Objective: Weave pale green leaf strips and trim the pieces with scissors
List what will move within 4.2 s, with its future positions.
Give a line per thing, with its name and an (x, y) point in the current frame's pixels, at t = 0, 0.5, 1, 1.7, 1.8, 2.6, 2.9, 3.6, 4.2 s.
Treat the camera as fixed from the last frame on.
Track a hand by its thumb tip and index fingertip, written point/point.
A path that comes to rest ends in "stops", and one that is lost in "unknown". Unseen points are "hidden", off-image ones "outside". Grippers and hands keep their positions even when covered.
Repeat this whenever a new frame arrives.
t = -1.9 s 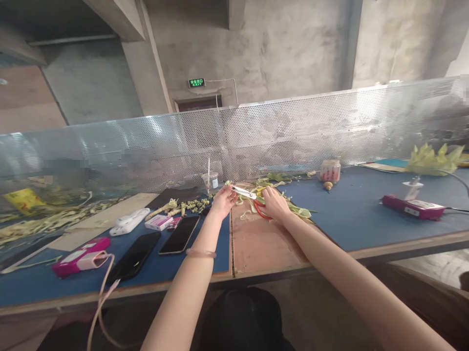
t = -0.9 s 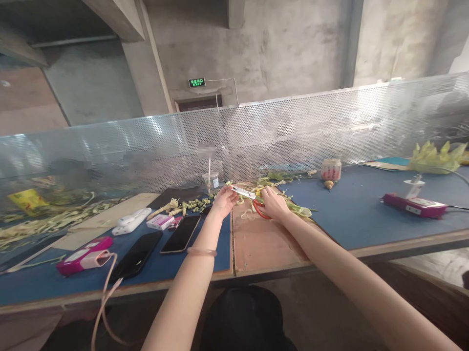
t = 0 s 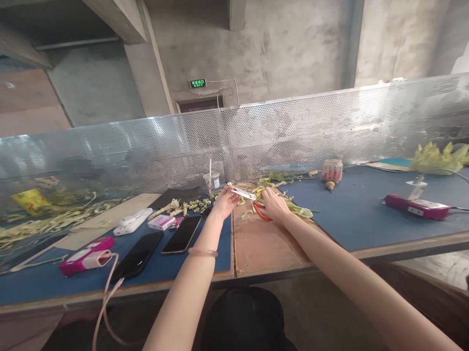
scissors with red and yellow handles: (255, 198) (255, 198) (273, 190) (260, 203) (262, 204) stops
small woven pale green leaf piece: (231, 185) (231, 185) (231, 185) (228, 191) (229, 191) (185, 208) stops
left hand: (235, 190)/(231, 191) (234, 190)/(231, 190) (231, 188)/(231, 190) (229, 192)/(230, 195) (229, 192)/(230, 195) (251, 213)/(248, 213) (250, 213)/(248, 213) (247, 209)/(244, 212) (246, 213)/(246, 213)
right hand: (255, 204)/(262, 199) (255, 204)/(262, 199) (265, 192)/(271, 184) (261, 208)/(266, 203) (261, 209)/(266, 205) (262, 209)/(267, 205) (262, 210)/(267, 205) (264, 203)/(270, 200) (264, 205)/(268, 200)

